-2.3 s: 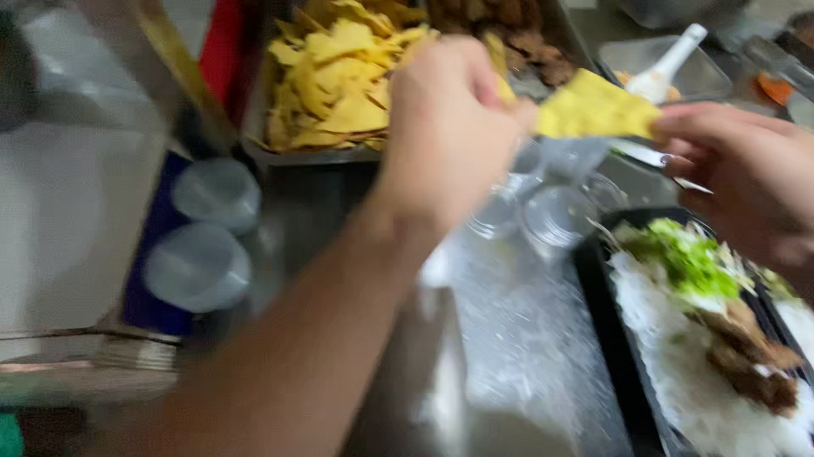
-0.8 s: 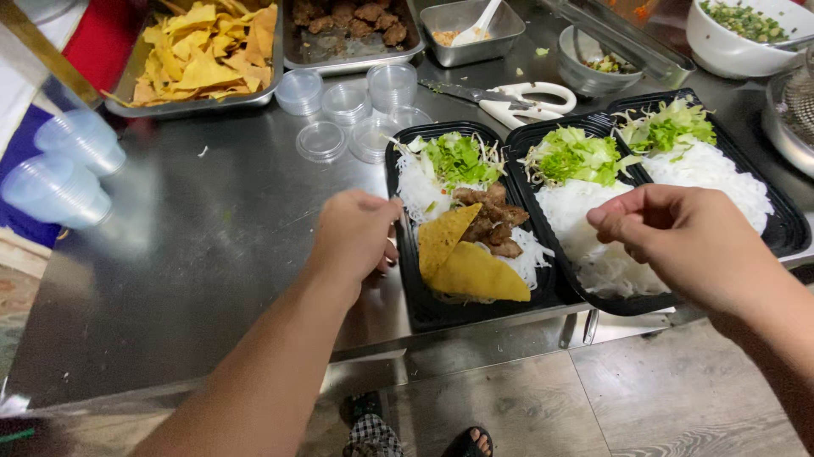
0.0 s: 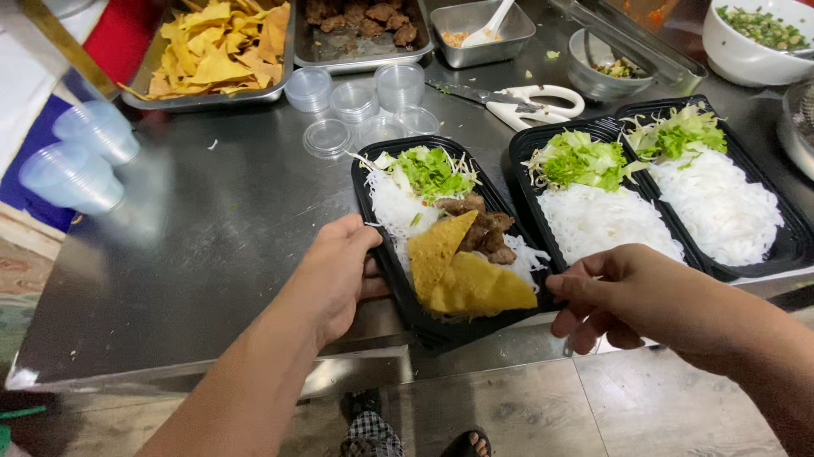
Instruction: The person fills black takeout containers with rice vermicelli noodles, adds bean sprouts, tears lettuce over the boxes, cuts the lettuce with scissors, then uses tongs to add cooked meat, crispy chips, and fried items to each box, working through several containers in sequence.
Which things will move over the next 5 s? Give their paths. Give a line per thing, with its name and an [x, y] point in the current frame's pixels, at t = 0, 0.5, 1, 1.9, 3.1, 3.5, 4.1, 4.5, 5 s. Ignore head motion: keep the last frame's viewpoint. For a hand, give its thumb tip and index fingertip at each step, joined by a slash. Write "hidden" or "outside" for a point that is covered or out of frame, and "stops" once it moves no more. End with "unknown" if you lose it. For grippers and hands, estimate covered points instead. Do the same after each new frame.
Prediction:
black takeout box with noodles, meat and chips: [450, 239] [529, 156] [683, 138] [756, 55] [705, 48] [723, 42] [686, 12] [458, 55] [421, 64]
long metal spoon: [799, 53] [799, 53] [799, 53] [746, 56] outside outside [754, 47] hidden hidden
white soup spoon: [488, 28] [488, 28] [488, 28] [488, 28] [488, 28] [488, 28] [488, 28] [488, 28] [487, 47]
left hand: [380, 233]/[393, 234] [433, 130]/[456, 126] [609, 48]/[681, 66] [654, 16]/[685, 26] [625, 18]/[654, 20] [635, 10]/[667, 12] outside [364, 22]/[413, 27] [336, 36]/[382, 35]
right hand: [550, 282]/[561, 311] [644, 207]/[657, 227] outside/[798, 255] [795, 31]/[812, 30] outside outside outside outside [501, 35]/[500, 16]

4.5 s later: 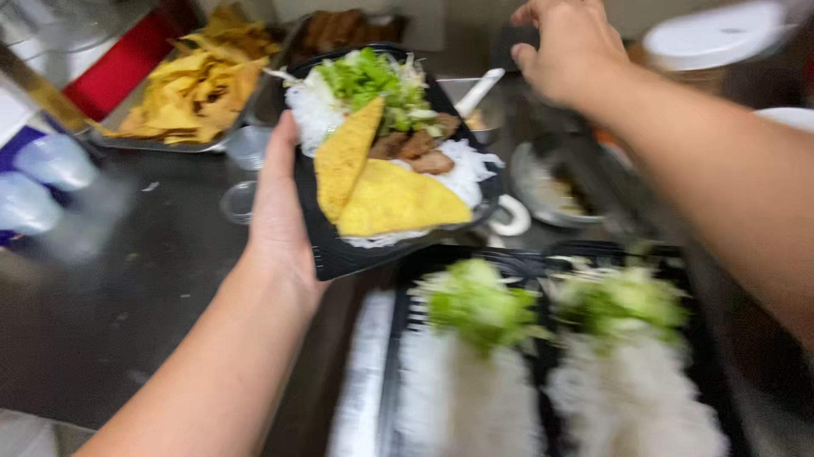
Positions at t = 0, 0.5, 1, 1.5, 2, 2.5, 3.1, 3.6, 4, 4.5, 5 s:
black takeout box with noodles, meat and chips: [388, 159] [333, 149] [323, 141] [314, 139] [317, 134] [325, 125] [318, 127] [226, 303] [192, 361] [155, 282] [90, 298]
white soup spoon: [477, 93] [503, 118] [501, 126] [500, 134] [499, 143] [419, 42] [507, 63] [410, 132] stops
left hand: [291, 111]/[366, 113] [286, 112]/[347, 110] [277, 103]/[340, 101] [269, 102]/[334, 104] [275, 98]/[338, 97] [281, 91]/[348, 97] [287, 86]/[356, 89] [187, 220]/[285, 214] [120, 284]/[240, 282] [118, 214]/[190, 237] [248, 160]/[254, 179]
right hand: [519, 51]/[531, 18] [533, 104]/[538, 83] [526, 114]/[535, 110] [512, 127]/[524, 122] [504, 138]/[519, 141] [491, 47]/[504, 52] [545, 111]/[551, 83] [401, 262]/[405, 251] [327, 306]/[318, 305] [277, 262]/[266, 267] [337, 264]/[346, 253]

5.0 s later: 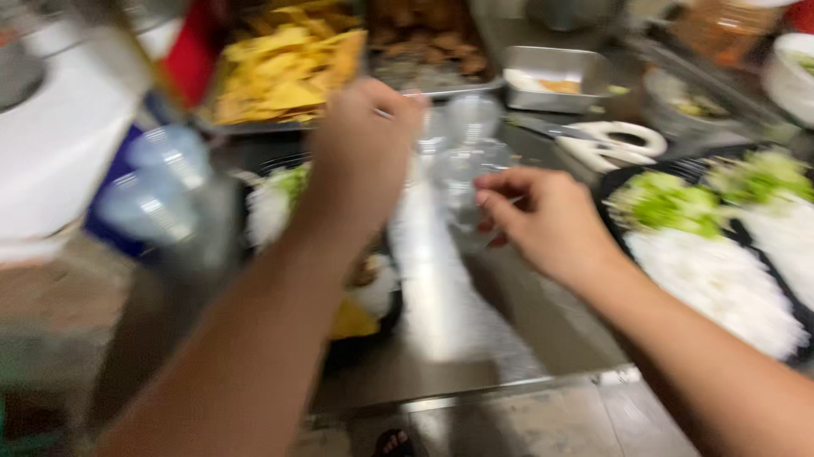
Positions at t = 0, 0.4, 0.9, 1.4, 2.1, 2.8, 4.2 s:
black takeout box with noodles and lettuce: [700, 260] [713, 283] [585, 286] [576, 272] [576, 274] [583, 272] [640, 265]
black takeout box with noodles and lettuce: [769, 216] [769, 216] [724, 271] [742, 249] stops
white-handled kitchen scissors: [598, 142] [598, 142] [598, 142] [576, 136] [609, 107] outside outside
steel tongs: [706, 83] [706, 83] [706, 83] [706, 83] [706, 83] [706, 83] [662, 88]
left hand: [421, 110]/[404, 135] [602, 263]/[597, 277] [484, 266]/[478, 265] [482, 256]/[476, 258] [482, 256]/[479, 260] [490, 252]/[486, 254] [687, 59]/[631, 10]
right hand: [489, 202]/[482, 195] outside [762, 304]/[757, 300] [584, 152]/[585, 126] [613, 122]/[609, 100] [750, 247]/[756, 233] outside

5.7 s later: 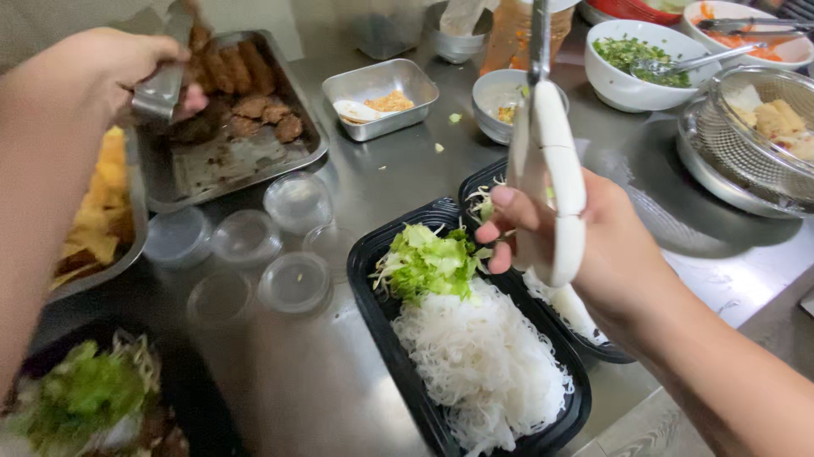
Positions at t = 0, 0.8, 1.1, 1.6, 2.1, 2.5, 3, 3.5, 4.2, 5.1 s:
white-handled kitchen scissors: [544, 146] [627, 297] [624, 295] [622, 342] [613, 254] [595, 268] [626, 264] [637, 274] [615, 274] [595, 264]
steel tongs: [165, 70] [384, 303] [421, 311] [411, 310] [346, 299] [355, 293] [344, 288] [354, 303] [393, 304] [372, 303]
thick piece of grilled meat: [197, 32] [451, 223] [493, 203] [450, 181] [408, 176] [424, 176] [449, 163] [466, 187] [513, 189] [487, 195]
left hand: [192, 43]/[204, 71] [386, 263]/[423, 266] [432, 297]/[465, 289] [417, 321]/[450, 295] [348, 328]/[392, 304] [354, 321]/[404, 300] [338, 319]/[397, 294] [355, 336]/[417, 302] [400, 360]/[451, 313] [376, 333]/[427, 305]
right hand: [502, 198]/[506, 200] outside/[582, 305] [747, 191]/[607, 319] outside/[567, 345] [711, 212]/[580, 283] outside/[567, 255] [756, 178]/[571, 292] [759, 172]/[568, 299] outside/[564, 263] [728, 154]/[540, 265]

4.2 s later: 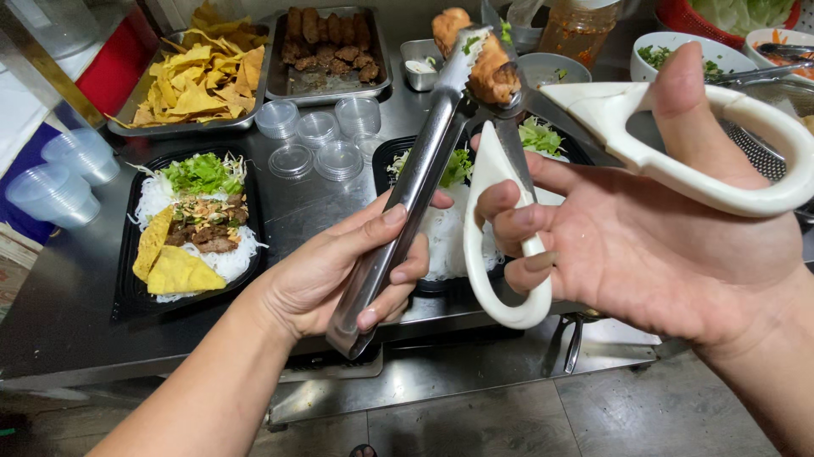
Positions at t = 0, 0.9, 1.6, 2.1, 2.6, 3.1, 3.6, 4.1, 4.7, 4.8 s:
white-handled kitchen scissors: [547, 146] [544, 152] [512, 132] [489, 88] [460, 127] [495, 143] [532, 266] [518, 275] [513, 289] [516, 285]
steel tongs: [410, 190] [396, 190] [391, 191] [321, 95] [344, 86] [325, 81] [384, 256] [368, 265] [361, 260] [362, 259]
thick piece of grilled meat: [477, 57] [469, 72] [448, 70] [346, 37] [366, 55] [359, 51] stops
long orange-brown grilled meat roll: hidden hidden hidden hidden hidden [365, 22] [450, 172] [438, 185] stops
left hand: [398, 205]/[448, 201] [389, 190]/[433, 197] [383, 184]/[431, 191] [321, 64]/[337, 83] [356, 67]/[353, 81] [344, 66]/[347, 86] [397, 236]/[409, 259] [389, 250]/[395, 265] stops
right hand: [696, 59]/[516, 137] [648, 74]/[505, 145] [544, 78]/[512, 124] [531, 28]/[474, 95] [490, 77]/[447, 125] [550, 87]/[474, 150] [572, 232]/[512, 278] [556, 240]/[501, 305] [530, 270]/[511, 331] [545, 263]/[505, 321]

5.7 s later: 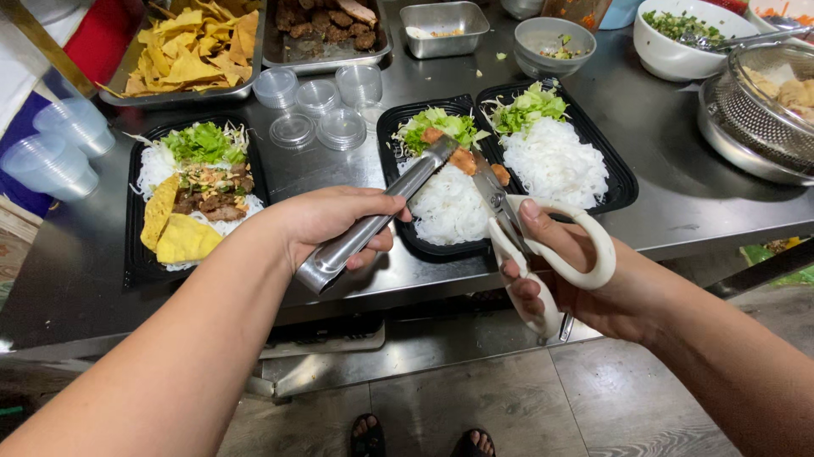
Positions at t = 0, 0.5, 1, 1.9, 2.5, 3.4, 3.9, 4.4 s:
steel tongs: [382, 212] [384, 223] [400, 227] [389, 227] [397, 231] [404, 227] [396, 240] [399, 240]
long orange-brown grilled meat roll: [452, 151] [448, 150] [461, 153] [468, 159] [465, 156] [467, 156] [461, 153] [465, 159]
left hand: [401, 200]/[405, 220] [405, 208]/[411, 225] [418, 212]/[424, 230] [410, 209]/[419, 233] [416, 208]/[426, 231] [422, 206]/[430, 233] [411, 213]/[426, 235] [415, 214]/[426, 237]
right hand: [521, 200]/[507, 257] [544, 204]/[509, 265] [528, 207]/[504, 248] [534, 211]/[508, 262] [568, 201]/[506, 252] [526, 211]/[506, 254] [546, 202]/[500, 252] [519, 207]/[504, 249]

